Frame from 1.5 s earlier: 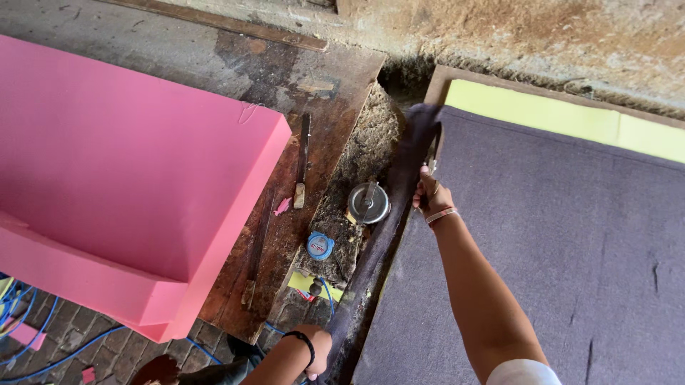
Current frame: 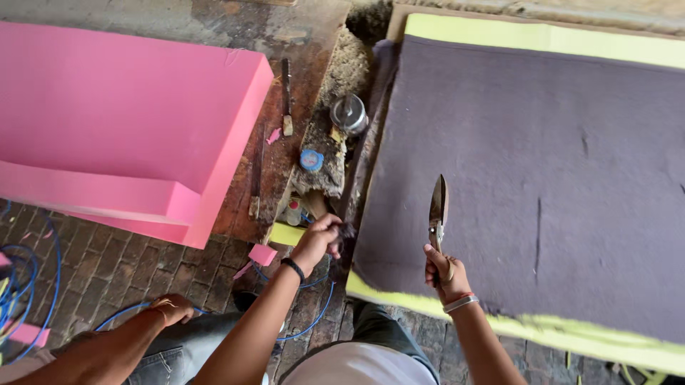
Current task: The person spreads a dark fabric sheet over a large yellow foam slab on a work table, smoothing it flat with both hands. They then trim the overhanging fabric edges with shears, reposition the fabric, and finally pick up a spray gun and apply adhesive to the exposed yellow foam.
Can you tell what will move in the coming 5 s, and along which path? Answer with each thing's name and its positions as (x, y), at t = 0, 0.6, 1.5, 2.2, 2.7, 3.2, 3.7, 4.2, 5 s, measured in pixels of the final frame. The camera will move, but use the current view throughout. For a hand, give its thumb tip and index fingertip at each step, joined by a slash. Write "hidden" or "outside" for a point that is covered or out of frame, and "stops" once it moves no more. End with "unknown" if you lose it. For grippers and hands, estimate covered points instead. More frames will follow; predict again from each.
large metal shears: (438, 227) (466, 356) outside outside outside outside outside outside outside
dark fabric sheet: (530, 187) (530, 187) (530, 187) (530, 187) (530, 187) (530, 187) outside outside outside
short dark fabric strip: (362, 144) (377, 231) outside outside hidden hidden hidden hidden hidden
left hand: (337, 228)/(342, 227) (393, 315)/(400, 314) outside outside outside outside outside outside outside
right hand: (427, 247)/(433, 265) outside outside outside outside outside outside outside outside

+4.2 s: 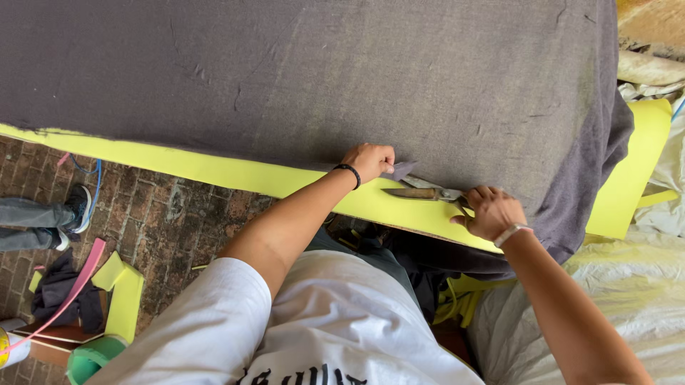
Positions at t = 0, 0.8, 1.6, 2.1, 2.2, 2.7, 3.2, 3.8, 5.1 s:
large metal shears: (441, 194) (391, 171) (320, 152) (321, 161) (317, 161) (295, 153) (267, 150) (219, 131) (166, 132)
dark fabric sheet: (321, 91) (347, 84) (321, 70) (263, 72) (256, 77) (241, 69) (209, 59) (194, 40) (148, 48)
long dark fabric strip: (401, 170) (405, 138) (397, 100) (338, 135) (341, 135) (333, 131) (308, 117) (280, 107) (198, 105)
left hand: (392, 168)/(387, 166) (402, 147)/(398, 143) (403, 112)/(400, 110) (266, 146)/(266, 140) (270, 145)/(272, 141) (270, 137)/(273, 134) (267, 118)/(270, 115) (253, 86)/(255, 84) (151, 119)/(154, 120)
right hand: (452, 218)/(467, 198) (397, 191)/(411, 170) (339, 172)/(348, 153) (330, 178)/(343, 156) (325, 180)/(338, 157) (299, 166)/(314, 153) (270, 158)/(280, 144) (237, 135)/(243, 119) (165, 144)/(180, 130)

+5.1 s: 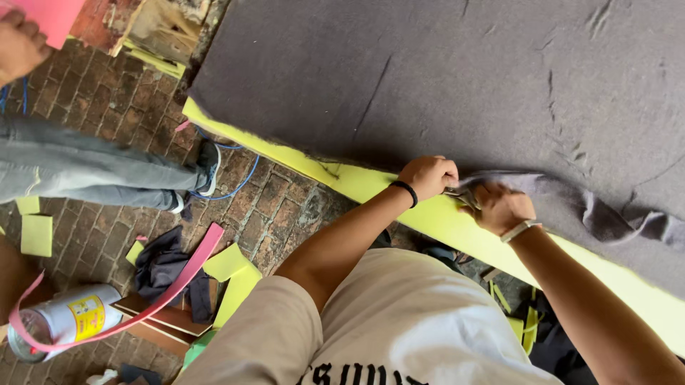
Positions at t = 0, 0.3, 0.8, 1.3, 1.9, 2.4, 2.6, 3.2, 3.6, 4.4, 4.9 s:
large metal shears: (458, 195) (439, 191) (389, 154) (352, 138) (350, 146) (342, 146) (331, 131) (313, 128) (298, 128) (271, 124) (240, 101)
dark fabric sheet: (492, 96) (488, 76) (473, 69) (454, 34) (430, 55) (433, 69) (428, 61) (420, 54) (413, 47) (400, 37) (400, 49)
long dark fabric strip: (583, 205) (573, 199) (556, 202) (561, 190) (453, 155) (453, 146) (447, 141) (446, 134) (436, 127) (414, 133) (411, 132)
left hand: (455, 179)/(452, 179) (461, 169)/(459, 168) (474, 156)/(472, 156) (491, 115)/(488, 116) (287, 129)/(285, 124) (297, 125)/(298, 123) (296, 122)/(298, 122) (300, 112)/(300, 110) (297, 97)/(299, 96) (269, 78)/(270, 74) (265, 91)/(269, 90)
right hand: (460, 212)/(480, 198) (436, 201)/(458, 183) (409, 175)/(428, 161) (368, 163)/(384, 144) (360, 165)/(378, 142) (349, 164)/(369, 157) (337, 156)/(357, 138) (313, 142)/(329, 128) (292, 132)/(304, 123) (270, 141)/(289, 132) (267, 133)/(290, 130)

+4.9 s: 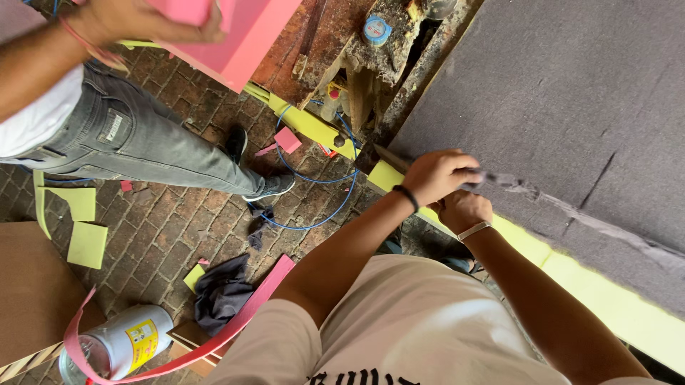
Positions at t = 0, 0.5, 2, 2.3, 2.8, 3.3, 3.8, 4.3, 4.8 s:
large metal shears: (398, 164) (477, 224) outside outside (635, 327) outside outside outside outside
dark fabric sheet: (567, 128) outside outside outside outside outside outside outside outside
yellow foam slab with brown backing: (557, 269) (557, 269) (557, 269) (557, 269) outside outside outside outside outside
long dark fabric strip: (578, 216) (484, 241) (432, 248) (451, 268) stops
left hand: (477, 177)/(476, 175) (251, 173)/(252, 174) (500, 282)/(489, 272) (466, 234)/(452, 217) (431, 181)/(426, 181) (675, 252)/(661, 232) outside outside outside
right hand: (429, 203)/(450, 200) (463, 250)/(473, 266) outside outside (605, 350)/(584, 355) outside outside outside outside

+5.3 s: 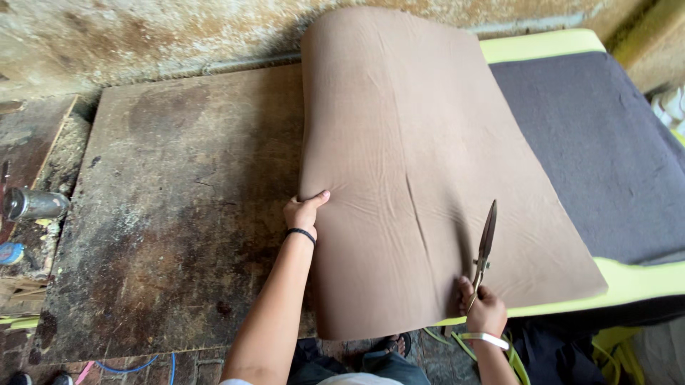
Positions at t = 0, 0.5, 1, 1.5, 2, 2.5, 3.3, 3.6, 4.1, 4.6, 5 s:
large metal shears: (482, 262) (341, 268) (246, 270) (242, 262) (237, 268) (239, 264) (272, 265) (268, 266) (274, 255) (296, 227) (289, 235)
dark fabric sheet: (594, 155) (504, 184) (383, 179) (346, 182) (340, 198) (321, 199) (381, 180) (378, 183) (367, 188) (344, 196) (344, 196)
yellow foam slab with brown backing: (439, 187) (325, 203) (252, 210) (254, 204) (227, 197) (226, 199) (235, 198) (230, 199) (223, 200) (225, 215) (225, 215)
left hand: (327, 192)/(316, 191) (176, 219)/(166, 221) (113, 257)/(111, 247) (169, 329)/(177, 339) (133, 324)/(138, 329) (117, 315)/(120, 326) (229, 313)/(235, 316) (223, 308)/(226, 311) (216, 331)/(224, 342) (187, 310)/(153, 293) (211, 258)/(193, 228)
right hand: (462, 278)/(461, 294) (331, 285)/(334, 298) (244, 289)/(258, 296) (245, 279)/(256, 289) (242, 287)/(254, 293) (249, 285)/(261, 291) (276, 286)/(286, 294) (273, 284)/(282, 296) (277, 278)/(290, 285) (298, 247)/(309, 243) (258, 290)/(262, 269)

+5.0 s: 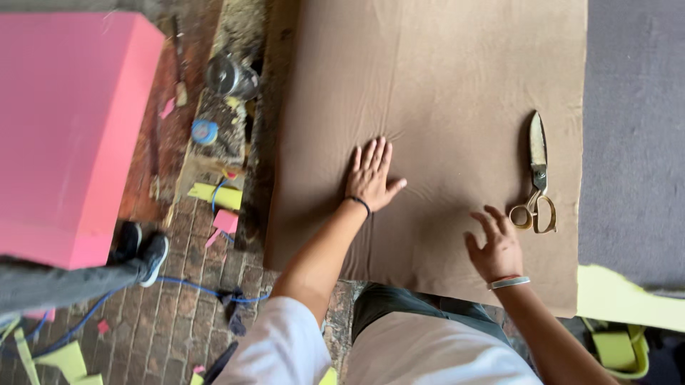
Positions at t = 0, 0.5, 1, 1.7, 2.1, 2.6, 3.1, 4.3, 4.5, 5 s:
dark fabric sheet: (637, 139) (637, 139) (637, 139) (637, 139) (637, 139) outside outside outside outside outside
left hand: (403, 182)/(387, 143) (416, 205)/(406, 160) (443, 271)/(443, 227) (570, 316)/(573, 275) (657, 328)/(657, 310) outside outside outside outside outside
right hand: (467, 234)/(476, 212) (454, 252)/(470, 216) (476, 256)/(480, 238) outside outside outside outside outside outside outside

